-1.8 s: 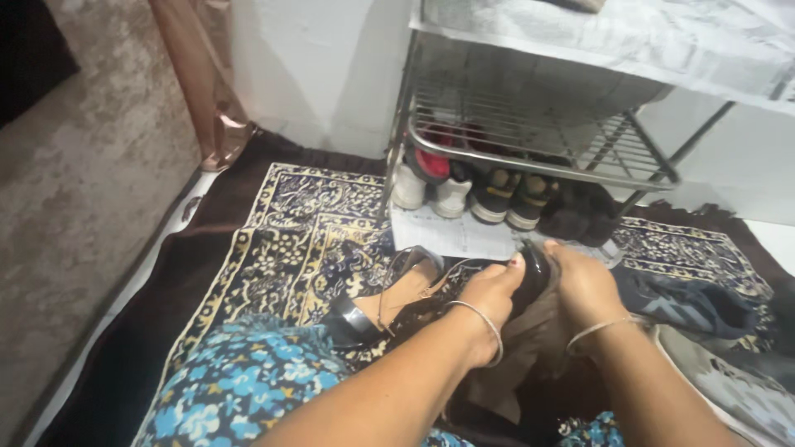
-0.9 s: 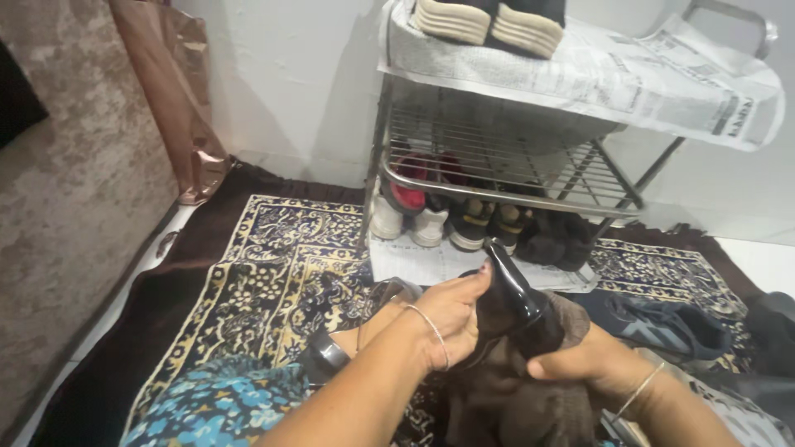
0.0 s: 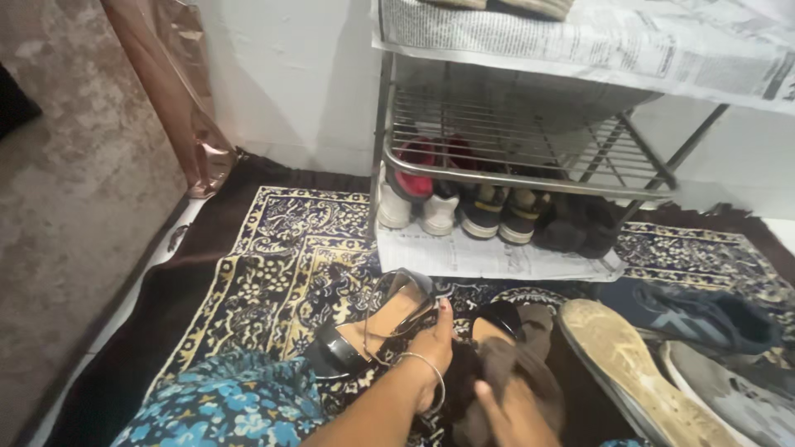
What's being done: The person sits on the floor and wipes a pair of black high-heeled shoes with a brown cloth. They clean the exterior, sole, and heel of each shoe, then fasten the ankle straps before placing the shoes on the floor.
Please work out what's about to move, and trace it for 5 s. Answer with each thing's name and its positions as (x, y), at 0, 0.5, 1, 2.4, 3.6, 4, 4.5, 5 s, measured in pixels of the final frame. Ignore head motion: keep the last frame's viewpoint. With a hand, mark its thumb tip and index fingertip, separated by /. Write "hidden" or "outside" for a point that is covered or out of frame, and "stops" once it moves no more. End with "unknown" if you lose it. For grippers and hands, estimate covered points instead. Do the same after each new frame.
black high-heeled sandal: (484, 338) (489, 328) (493, 325) (483, 347) (453, 359) (446, 360) (504, 330) (479, 374)
brown cloth: (515, 366) (508, 364) (517, 363) (519, 385) (526, 370) (524, 371) (514, 391) (528, 382)
left hand: (444, 299)/(449, 330) (458, 310)/(457, 323) (464, 317)/(454, 323) (467, 329)/(441, 331) (408, 315)/(434, 340) (409, 314)/(425, 343) (475, 334)/(473, 329) (497, 398)/(478, 357)
right hand: (479, 375)/(490, 348) (495, 396)/(474, 370) (501, 398)/(486, 382) (502, 381)/(496, 356) (500, 376)/(481, 347) (501, 365)/(491, 346) (553, 366)/(544, 338) (545, 356)/(543, 333)

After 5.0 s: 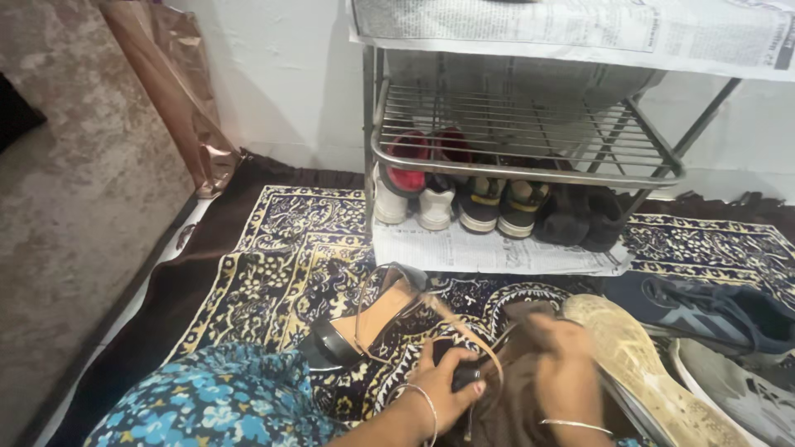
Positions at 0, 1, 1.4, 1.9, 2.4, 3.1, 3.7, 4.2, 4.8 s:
black high-heeled sandal: (470, 370) (497, 358) (487, 357) (503, 357) (481, 350) (468, 351) (493, 334) (463, 350) (492, 350)
brown cloth: (519, 379) (532, 374) (519, 380) (527, 332) (506, 396) (508, 387) (488, 377) (477, 380) (513, 384)
left hand: (486, 395)/(469, 353) (489, 394)/(467, 326) (461, 396)/(457, 335) (455, 393)/(451, 332) (426, 378)/(443, 332) (439, 332)/(436, 346) (457, 339)/(448, 324) (440, 350)/(433, 357) (488, 325)/(484, 341)
right hand: (537, 352)/(537, 329) (566, 385)/(548, 346) (541, 377)/(518, 342) (473, 391)/(460, 376) (533, 363)/(540, 334) (544, 379)/(546, 333) (470, 370)/(466, 341) (480, 347)/(480, 342) (520, 341)/(527, 319)

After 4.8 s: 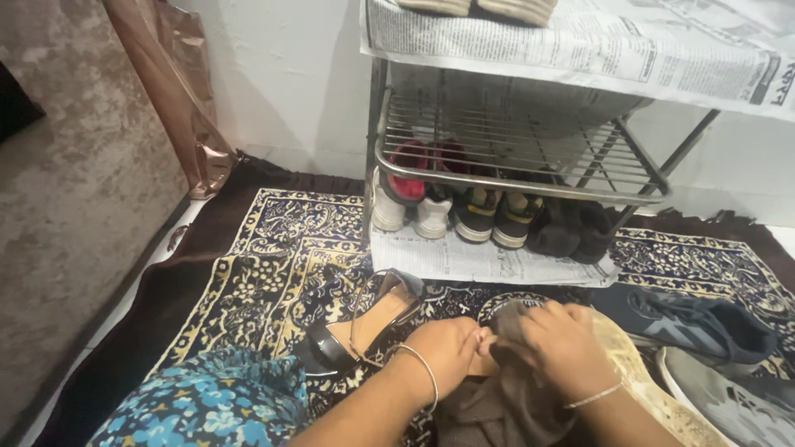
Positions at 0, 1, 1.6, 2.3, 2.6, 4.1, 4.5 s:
black high-heeled sandal: (484, 358) (492, 354) (514, 346) (511, 357) (515, 354) (466, 361) (458, 365)
brown cloth: (503, 391) (518, 392) (532, 393) (546, 402) (536, 411) (499, 396) (501, 378)
left hand: (481, 332)/(477, 348) (495, 336)/(490, 337) (517, 350)/(516, 355) (510, 353)/(506, 362) (517, 366)/(514, 369) (429, 311)/(424, 336) (458, 337)/(421, 342)
right hand: (510, 349)/(517, 328) (546, 352)/(529, 343) (557, 342)/(556, 334) (596, 341)/(591, 347) (548, 370)/(542, 361) (514, 423)/(496, 391) (496, 400)/(494, 356)

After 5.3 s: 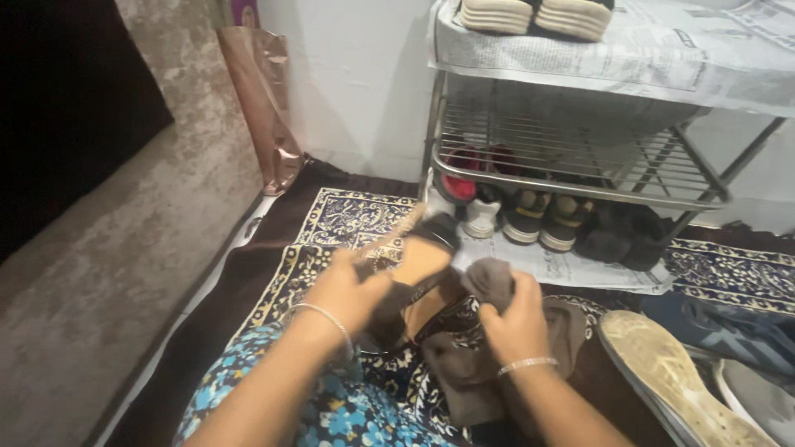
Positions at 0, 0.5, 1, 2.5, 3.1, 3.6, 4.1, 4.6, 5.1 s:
black high-heeled sandal: (407, 273) (331, 247) (328, 258) (334, 268) stops
black high-heeled sandal: (429, 310) (398, 318) (431, 311) (511, 314) (513, 364) (500, 341) (475, 340) stops
brown cloth: (491, 348) (479, 361) (483, 362) (605, 367) (644, 383) (635, 376) (627, 377) (620, 375) (618, 373)
left hand: (386, 275)/(355, 261) (363, 268)/(309, 248) (389, 285)/(341, 245) (494, 358)/(487, 330) (493, 351)/(491, 343) (491, 371)/(489, 319) (501, 364)/(513, 307) (513, 426)/(505, 354) (516, 435)/(505, 358)
right hand: (488, 305)/(512, 271) (438, 314)/(427, 273) (472, 300)/(494, 284) (664, 345)/(654, 314) (722, 365)/(732, 341) (569, 362)/(574, 347) (554, 359)/(554, 340) (541, 360)/(531, 351) (547, 377)/(527, 356)

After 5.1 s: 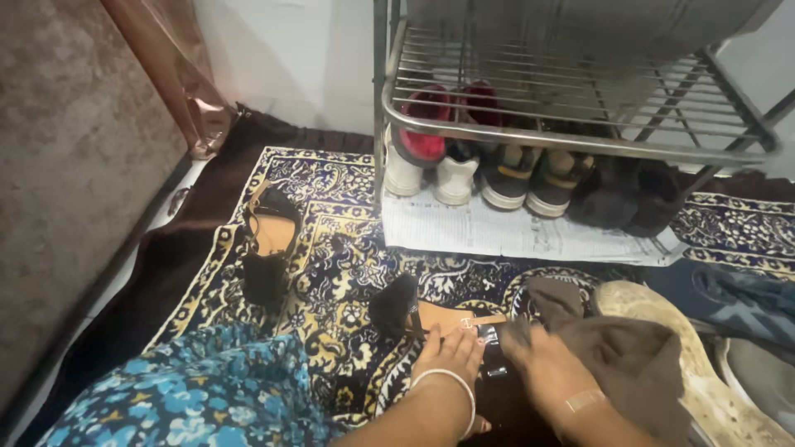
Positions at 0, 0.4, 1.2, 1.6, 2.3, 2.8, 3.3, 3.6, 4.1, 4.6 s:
black high-heeled sandal: (445, 324) (445, 327) (442, 321) (437, 319) (438, 323) (451, 338) (465, 326) (471, 326) stops
brown cloth: (609, 358) (609, 361) (597, 362) (590, 355) (588, 352) (611, 355) (603, 351) (610, 355) (612, 363) (612, 363)
left hand: (488, 436)/(477, 343) (486, 442)/(480, 343) (475, 413)/(463, 328) (467, 411)/(459, 327) (465, 421)/(459, 330) (435, 342)/(445, 263) (453, 363)/(401, 310) (460, 364)/(416, 315) (463, 356)/(424, 322) (460, 356)/(418, 324)
right hand: (526, 363)/(503, 338) (516, 352)/(518, 338) (480, 370)/(479, 338) (485, 390)/(487, 356) (484, 327)/(487, 301) (538, 375)/(532, 334) (529, 340)/(527, 309) (512, 325)/(526, 334) (506, 309)/(514, 278) (491, 309)/(503, 305)

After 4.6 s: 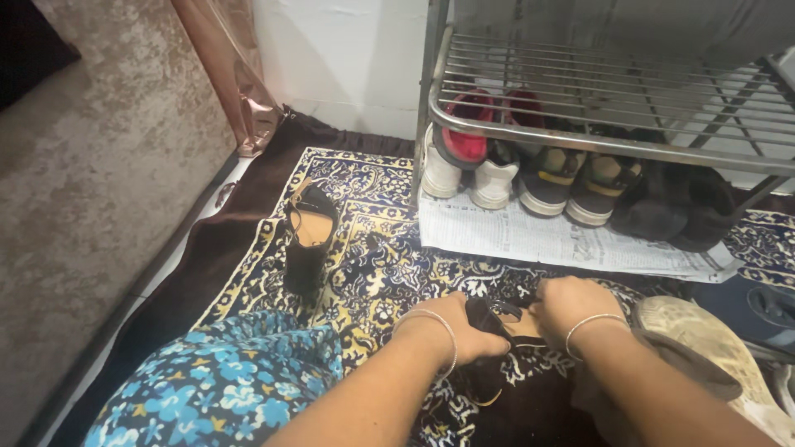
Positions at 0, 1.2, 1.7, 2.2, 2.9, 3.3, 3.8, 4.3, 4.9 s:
black high-heeled sandal: (512, 323) (547, 329) (523, 325) (519, 317) (521, 312) (523, 310) (517, 306) (528, 325) (514, 334)
brown cloth: (658, 372) (632, 372) (627, 370) (626, 370) (619, 353) (626, 363) (609, 355) (595, 374) (637, 372)
left hand: (503, 352)/(458, 318) (550, 337)/(542, 347) (531, 380)/(512, 333) (516, 381)/(495, 318) (512, 372)/(500, 312) (512, 376)/(498, 312) (513, 373)/(498, 313) (528, 388)/(500, 310) (461, 360)/(503, 337)
right hand: (533, 310)/(545, 308) (579, 316)/(594, 311) (515, 350)/(507, 336) (504, 313)/(516, 309) (508, 317)/(511, 313) (505, 328)/(509, 301) (516, 328)/(517, 309) (567, 363)/(556, 355) (559, 374)/(532, 337)

